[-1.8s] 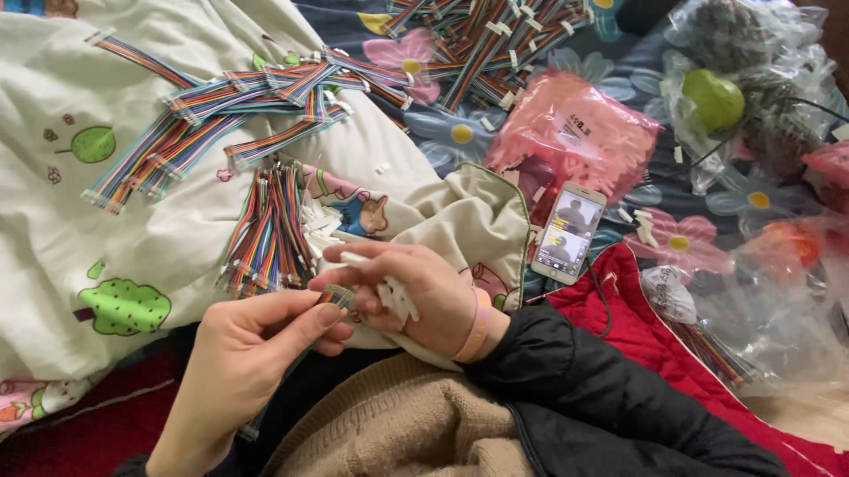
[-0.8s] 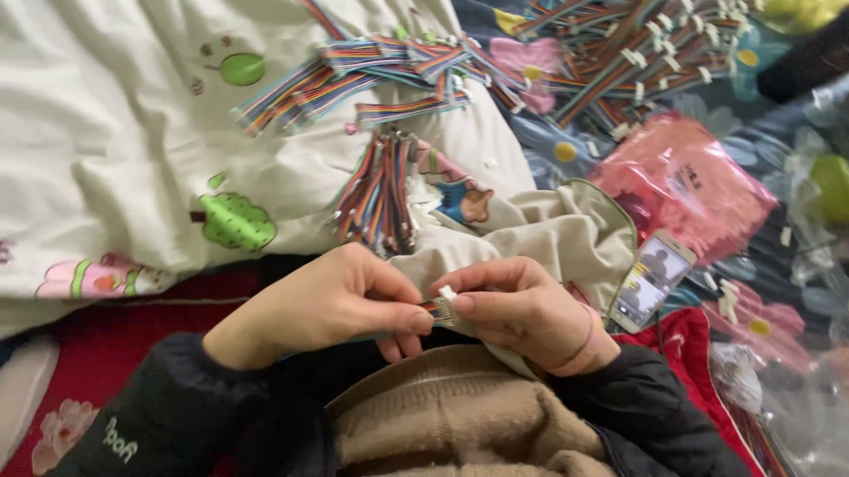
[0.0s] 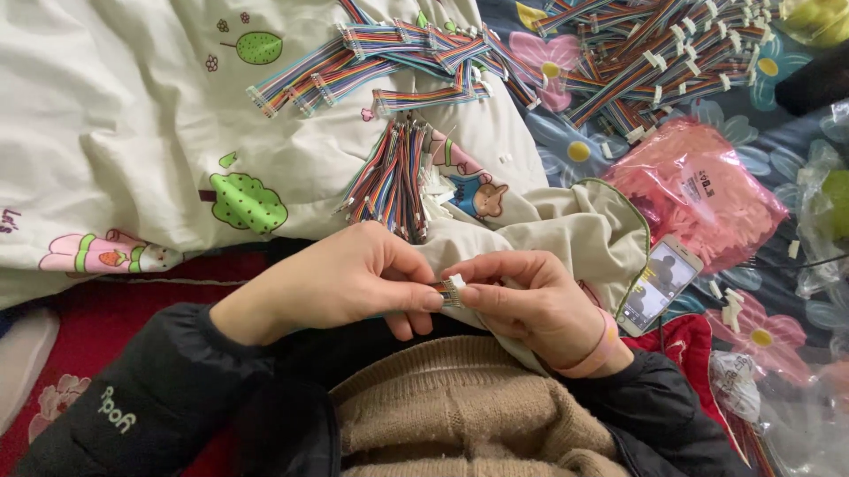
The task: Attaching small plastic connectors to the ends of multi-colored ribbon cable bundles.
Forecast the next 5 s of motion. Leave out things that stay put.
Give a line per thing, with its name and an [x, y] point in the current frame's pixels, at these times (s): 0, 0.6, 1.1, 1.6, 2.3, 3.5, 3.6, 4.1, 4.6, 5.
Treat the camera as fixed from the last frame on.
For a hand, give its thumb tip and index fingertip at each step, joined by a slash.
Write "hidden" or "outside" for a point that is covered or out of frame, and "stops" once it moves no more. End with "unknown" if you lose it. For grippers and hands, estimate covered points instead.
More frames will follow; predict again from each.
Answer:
rainbow ribbon cable: [435, 290] [435, 294] [433, 293] [369, 321] [436, 277] [408, 282] [399, 279] [403, 277] [415, 276] [404, 279]
small white plastic connector: [456, 281] [455, 286] [451, 286] [446, 283] [453, 268] [457, 267] [452, 268] [456, 258] stops
left hand: [440, 305]/[437, 320] [439, 307]/[440, 323] [439, 308]/[437, 323] [432, 304]/[440, 315] [440, 292]/[440, 310] [437, 295]/[430, 304] [426, 286]/[421, 302] [439, 280]/[432, 292] [444, 276]/[438, 280] [432, 261]/[439, 260]
right hand: [466, 295]/[449, 281] [466, 296]/[451, 287] [458, 296]/[447, 290] [450, 289]/[447, 272] [450, 273]/[448, 262] [455, 272]/[450, 266] [453, 275]/[448, 269] [456, 265]/[451, 259] [458, 264]/[456, 258] [462, 268]/[457, 261]

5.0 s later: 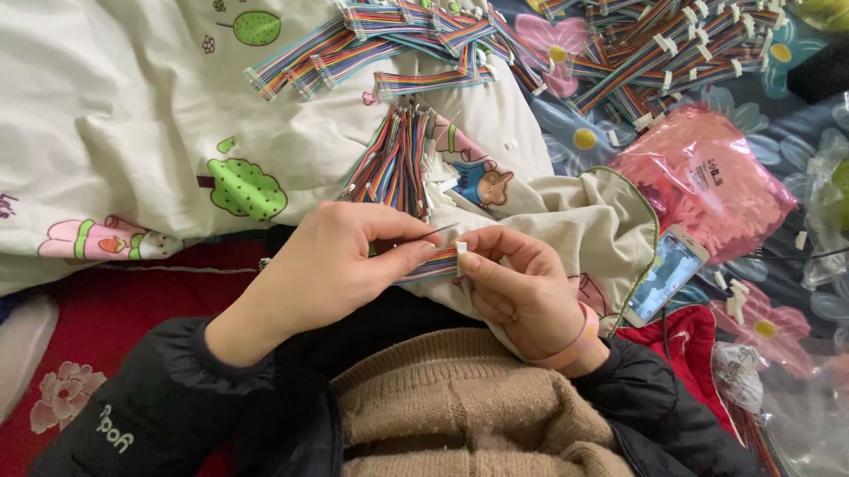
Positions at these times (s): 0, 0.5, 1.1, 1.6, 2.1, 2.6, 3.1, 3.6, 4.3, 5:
rainbow ribbon cable: [405, 269] [411, 272] [415, 280] [412, 267] [405, 277] [424, 142] [443, 13] stops
rainbow ribbon cable: hidden hidden hidden hidden hidden hidden hidden [462, 182] [457, 133] [426, 157]
small white plastic connector: [462, 250] [461, 253] [464, 256] [448, 255] [434, 258] [449, 182] [465, 101] [482, 16] stops
left hand: [433, 251]/[441, 251] [444, 246]/[452, 240] [429, 261]/[427, 275] [445, 248]/[425, 266] [455, 256]/[457, 256] [390, 208]/[399, 200] [428, 189]/[438, 192] [437, 169]/[446, 165] [498, 240]/[513, 218] [453, 163]/[473, 166]
right hand: [464, 259]/[459, 251] [464, 259]/[463, 257] [469, 264]/[464, 259] [462, 261]/[468, 255] [469, 262]/[466, 260] [509, 216]/[500, 210] [521, 208]/[496, 204] [523, 212]/[447, 245] [478, 251]/[475, 266] [467, 260]/[460, 265]

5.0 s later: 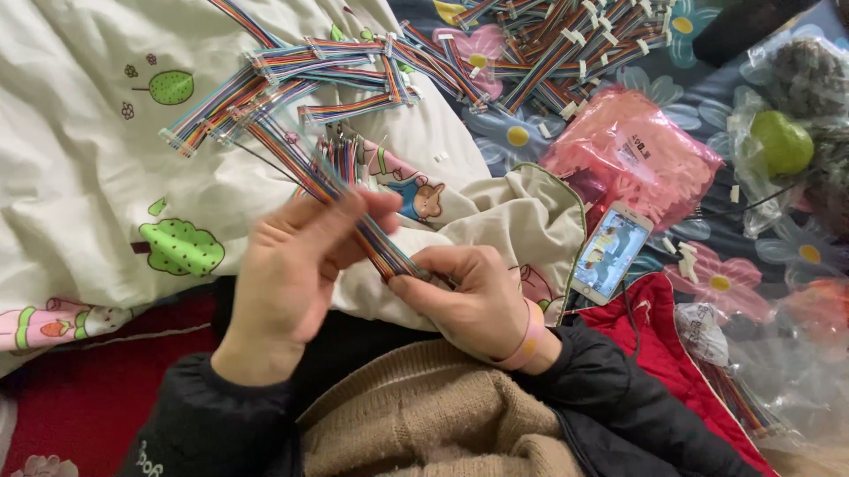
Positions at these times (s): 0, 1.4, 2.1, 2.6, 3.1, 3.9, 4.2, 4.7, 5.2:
rainbow ribbon cable: [332, 196] [355, 327] [355, 334] [357, 335] [349, 335] [347, 334] [353, 337] [352, 343] [359, 340]
left hand: [352, 199]/[375, 197] [410, 278]/[422, 292] [411, 275]/[419, 301] [417, 281]/[435, 286] [409, 279]/[423, 289] [407, 288]/[425, 292] [406, 297]/[424, 301] [411, 295]/[418, 314] [411, 298]/[426, 305]
right hand: [396, 284]/[393, 289] [415, 260]/[401, 246] [415, 258]/[412, 259] [430, 248]/[407, 251] [421, 252]/[406, 252] [418, 246]/[437, 294] [423, 250]/[434, 288] [418, 255]/[400, 265] [423, 253]/[405, 272]

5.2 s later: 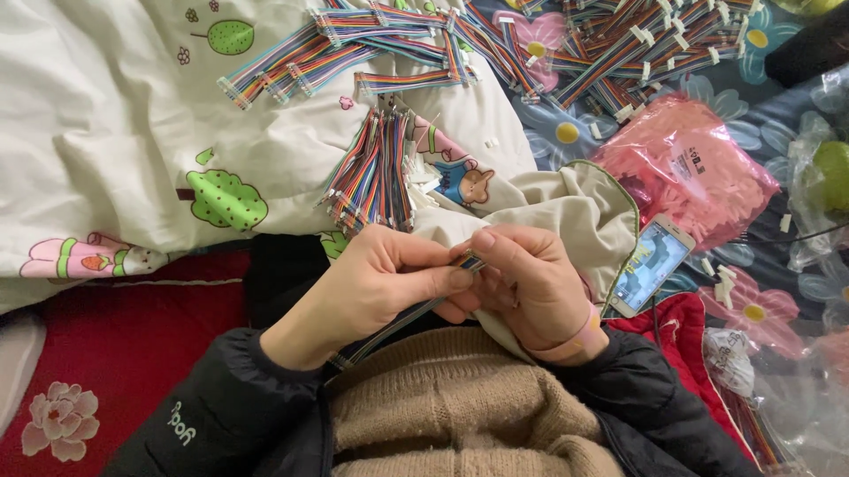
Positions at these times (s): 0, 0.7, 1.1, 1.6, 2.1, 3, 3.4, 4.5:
rainbow ribbon cable: [407, 315] [411, 295] [408, 304] [399, 300] [381, 255] [412, 275] [423, 275] [407, 305]
small white plastic connector: hidden hidden hidden hidden [485, 229] [456, 242] [457, 258] [496, 273]
handful of white connectors: hidden hidden hidden [511, 280] [508, 264] [513, 267] [516, 268] hidden
left hand: [471, 280]/[482, 289] [471, 259]/[479, 283] [474, 256]/[490, 270] [463, 251]/[474, 267] [421, 214]/[432, 235] [455, 270]/[460, 285] [457, 287]/[471, 290] [482, 299]/[471, 322]
right hand: [481, 237]/[457, 254] [484, 237]/[462, 234] [506, 217]/[491, 273] [495, 227]/[451, 224] [494, 245]/[470, 194] [468, 239]/[463, 249] [467, 271]/[447, 259] [505, 282]/[486, 271]

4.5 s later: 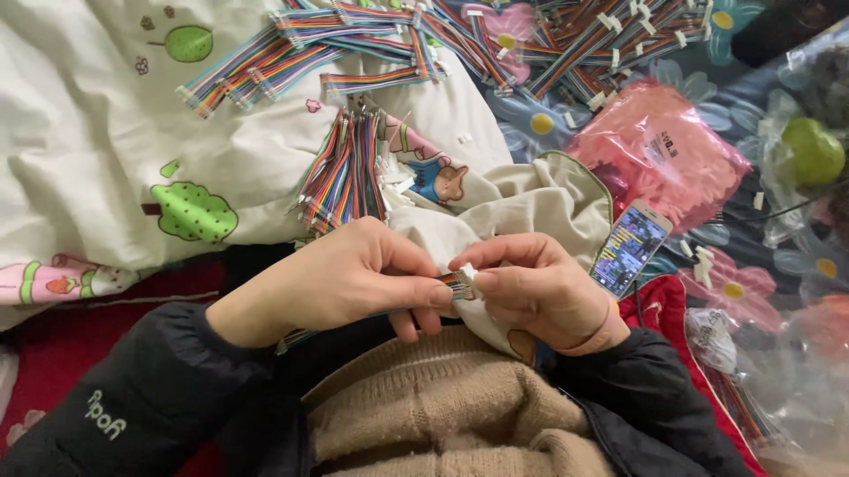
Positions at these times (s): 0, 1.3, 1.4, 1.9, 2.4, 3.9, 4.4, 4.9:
rainbow ribbon cable: [378, 311] [363, 315] [363, 315] [361, 309] [420, 279] [411, 280] [423, 262] [406, 261]
small white plastic connector: [468, 273] [461, 270] [461, 270] [454, 266] [447, 269] [438, 267] [441, 257] [440, 253]
left hand: [452, 301]/[444, 325] [445, 300]/[437, 323] [445, 297]/[436, 322] [437, 293]/[430, 314] [435, 294]/[426, 316] [420, 283]/[409, 311] [431, 273]/[410, 303] [421, 271]/[392, 289]
right hand: [478, 281]/[459, 271] [472, 280]/[456, 267] [471, 280]/[455, 268] [464, 277]/[447, 265] [457, 281]/[441, 268] [440, 276]/[439, 270] [441, 265]/[445, 262] [439, 258]/[439, 254]

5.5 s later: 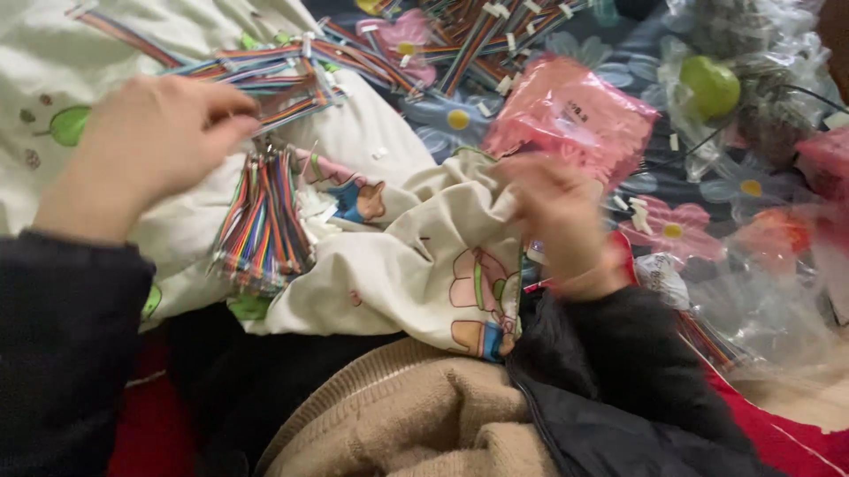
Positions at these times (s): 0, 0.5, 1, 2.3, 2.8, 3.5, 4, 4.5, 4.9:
rainbow ribbon cable: [272, 106] [354, 81] stops
rainbow ribbon cable: hidden hidden hidden [167, 232] [211, 267] [244, 254] [294, 215] [362, 192] [300, 190]
small white plastic connector: [341, 148] [347, 40] stops
left hand: [253, 138]/[244, 120] [247, 222]/[245, 184] [252, 295]/[246, 259] [148, 284]/[173, 278] [93, 290]/[125, 267] [157, 288]/[155, 261] [254, 310]/[259, 273] [364, 295]/[345, 242] [376, 275]/[396, 254]
right hand: [511, 183]/[506, 173] [566, 233]/[592, 219] [626, 195]/[626, 201] [580, 217]/[588, 217] [579, 223]/[591, 216] [616, 199]/[644, 192] [527, 161]/[519, 166] [379, 266]/[369, 278] [368, 300]/[346, 283]

